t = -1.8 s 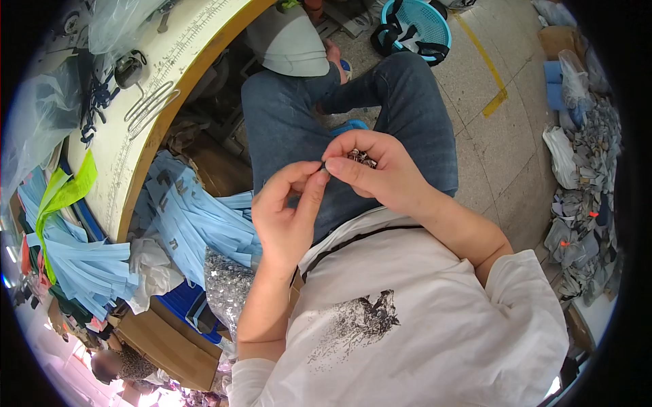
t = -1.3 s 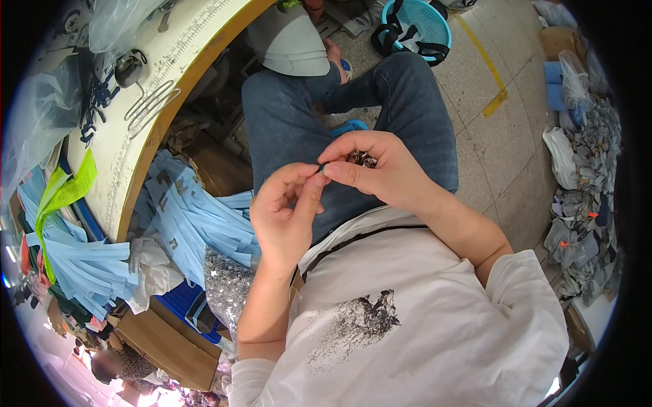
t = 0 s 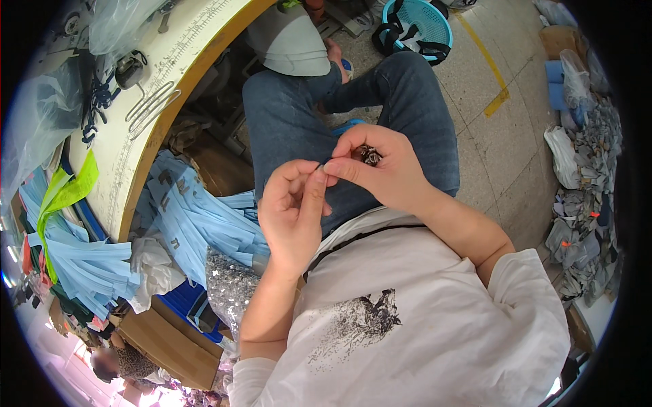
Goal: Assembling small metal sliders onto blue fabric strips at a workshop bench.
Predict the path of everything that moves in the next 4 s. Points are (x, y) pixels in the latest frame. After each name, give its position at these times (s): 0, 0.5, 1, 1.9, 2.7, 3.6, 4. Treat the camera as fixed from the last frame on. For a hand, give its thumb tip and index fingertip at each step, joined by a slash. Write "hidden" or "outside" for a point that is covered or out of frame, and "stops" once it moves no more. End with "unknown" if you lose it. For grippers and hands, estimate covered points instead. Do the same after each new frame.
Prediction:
navy fabric strip with metal slider: (321, 166) (330, 170) (330, 167) (338, 161) (332, 166) (341, 152) (344, 149)
left hand: (318, 174)/(313, 163) (326, 182)/(320, 167) (322, 182)/(319, 167) (330, 190)/(329, 160) (328, 194)/(320, 174) (328, 174)/(321, 153) (339, 180)/(329, 163)
right hand: (335, 163)/(338, 155) (339, 169)/(341, 164) (341, 168)/(337, 162) (354, 137)/(341, 139) (350, 135)/(340, 142) (362, 134)/(355, 138) (360, 129)/(351, 136)

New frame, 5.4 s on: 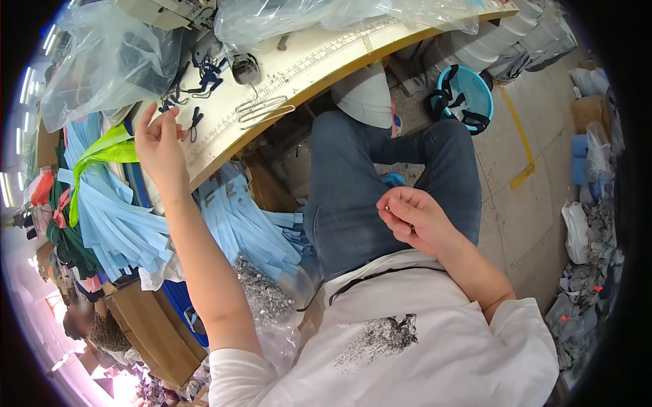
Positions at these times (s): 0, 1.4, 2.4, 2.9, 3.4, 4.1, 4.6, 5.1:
small metal slider: hidden (389, 213) (384, 211) (380, 215) (370, 216) stops
left hand: (166, 114)/(164, 107) (375, 230)/(374, 218) (380, 216)/(380, 206) (378, 225)/(373, 212) (380, 223)/(374, 204) stops
right hand: (394, 199)/(381, 207) (398, 216)/(390, 209) (392, 204)/(383, 209) (399, 194)/(390, 201) (399, 207)/(388, 209) (390, 213)/(386, 210) stops

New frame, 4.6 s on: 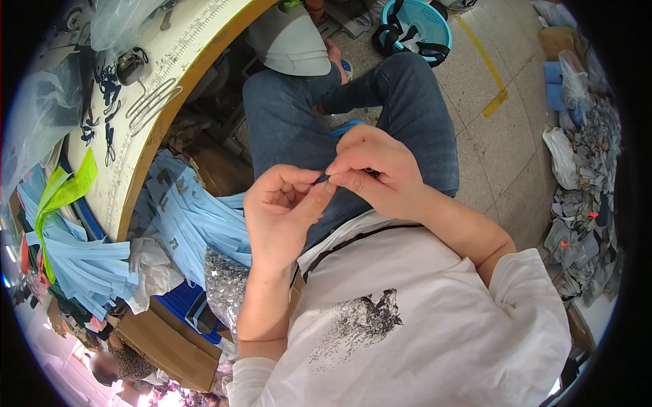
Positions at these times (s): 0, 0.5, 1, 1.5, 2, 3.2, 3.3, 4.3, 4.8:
handful of small metal sliders: (371, 172) (365, 167) (376, 151) hidden hidden (358, 189) (359, 187) (357, 186) (360, 179)
short navy fabric strip: (321, 179) (321, 175) (333, 159) (328, 165) (333, 155) hidden hidden hidden hidden
small metal slider: (311, 183) (311, 182) (325, 169) (317, 181) (324, 165) hidden hidden hidden hidden
left hand: (327, 187)/(316, 176) (325, 184)/(313, 172) (325, 178)/(317, 163) (321, 192)/(315, 172) (329, 173)/(317, 155) unknown
right hand: (337, 179)/(335, 172) (336, 176)/(332, 167) (347, 151)/(341, 153) (348, 140)/(342, 145) (351, 139)/(343, 143) (344, 169)/(333, 173) (344, 166)/(333, 172) (338, 156)/(331, 185) (347, 152)/(334, 167)

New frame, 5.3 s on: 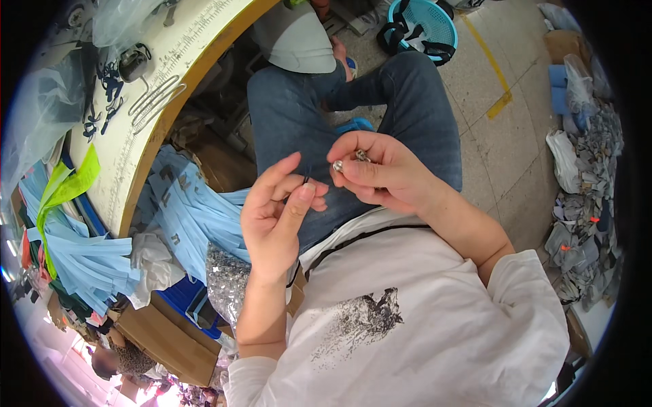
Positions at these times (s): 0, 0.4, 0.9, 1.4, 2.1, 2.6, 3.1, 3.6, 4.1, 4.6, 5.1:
short navy fabric strip: (306, 180) (316, 176) (327, 177) (324, 174) (322, 168) (327, 169) (329, 169) (333, 171) (327, 162) stops
left hand: (305, 191)/(301, 164) (311, 187)/(309, 177) (316, 185)/(315, 180) (314, 182)/(312, 176) (315, 175)/(312, 170) (320, 178)/(318, 167) (322, 180)/(319, 169) (332, 194)/(327, 184) (321, 177)/(314, 165) (327, 181)/(320, 163) (322, 177)/(318, 164)
right hand: (351, 162)/(333, 162) (344, 166)/(329, 159) (340, 171)/(330, 160) (336, 177)/(329, 163) (333, 178)/(323, 162) (336, 175)/(330, 161) (340, 160)/(332, 165) (342, 150)/(337, 156) (343, 154)/(336, 154) (338, 165)/(336, 160) (342, 163)/(331, 158)

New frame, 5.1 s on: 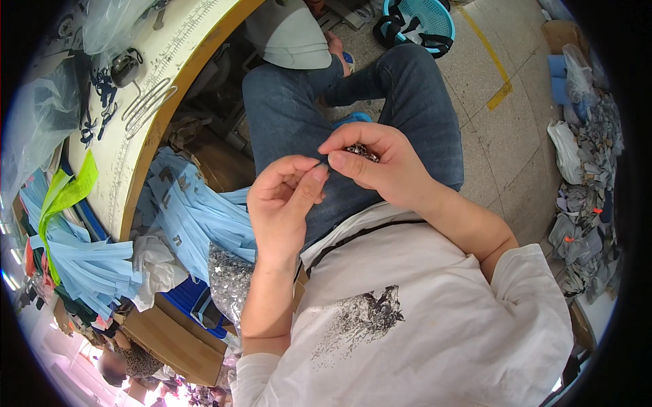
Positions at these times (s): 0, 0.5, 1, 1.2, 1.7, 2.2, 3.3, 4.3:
handful of small metal sliders: (361, 153) hidden hidden hidden (362, 161) (357, 170) (363, 152) (371, 160)
short navy fabric strip: (324, 161) (330, 158) (337, 153) (340, 148) (194, 99) hidden hidden hidden
short navy fabric strip: hidden hidden hidden hidden hidden hidden (313, 182) (328, 170)
small metal slider: hidden (320, 164) (328, 176) (332, 172) (198, 104) hidden hidden hidden
left hand: (319, 174)/(314, 160) (324, 176)/(315, 155) (327, 183)/(322, 164) (329, 181)/(327, 164) (182, 107)/(173, 79) (95, 125)/(86, 117) (302, 185)/(303, 180) (321, 179)/(317, 172)
right hand: (339, 159)/(327, 154) (342, 144)/(334, 153) (353, 122)/(346, 139) (355, 118)/(348, 135) (347, 138)/(337, 144) (340, 152)/(332, 153) (346, 157)/(333, 158) (339, 174)/(330, 161)

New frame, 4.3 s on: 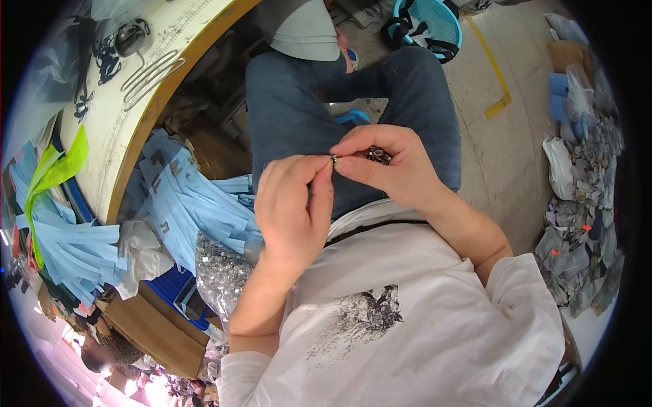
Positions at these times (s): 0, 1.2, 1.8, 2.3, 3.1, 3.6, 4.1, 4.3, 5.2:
handful of small metal sliders: (377, 155) (374, 156) (370, 153) (367, 150) hidden hidden (362, 144) (366, 151) hidden
short navy fabric strip: (332, 162) (331, 166) (330, 169) (332, 159) (328, 174) (330, 162) (331, 160) (325, 155) (346, 146)
small metal slider: (334, 159) (333, 162) (335, 165) (333, 157) (326, 174) (318, 169) hidden hidden (335, 167)
left hand: (324, 171)/(322, 163) (325, 174)/(322, 161) (331, 180)/(324, 164) (324, 169)/(320, 155) (328, 183)/(318, 171) (329, 180)/(320, 162) (324, 174)/(320, 159) (321, 172)/(315, 157) (336, 179)/(327, 146)
right hand: (344, 166)/(335, 153) (345, 166)/(334, 155) (344, 156)/(331, 165) (345, 153)/(335, 155) (345, 145)/(341, 155) (346, 146)/(341, 156) (343, 150)/(335, 156) (338, 149)/(330, 148) (360, 117)/(350, 130)

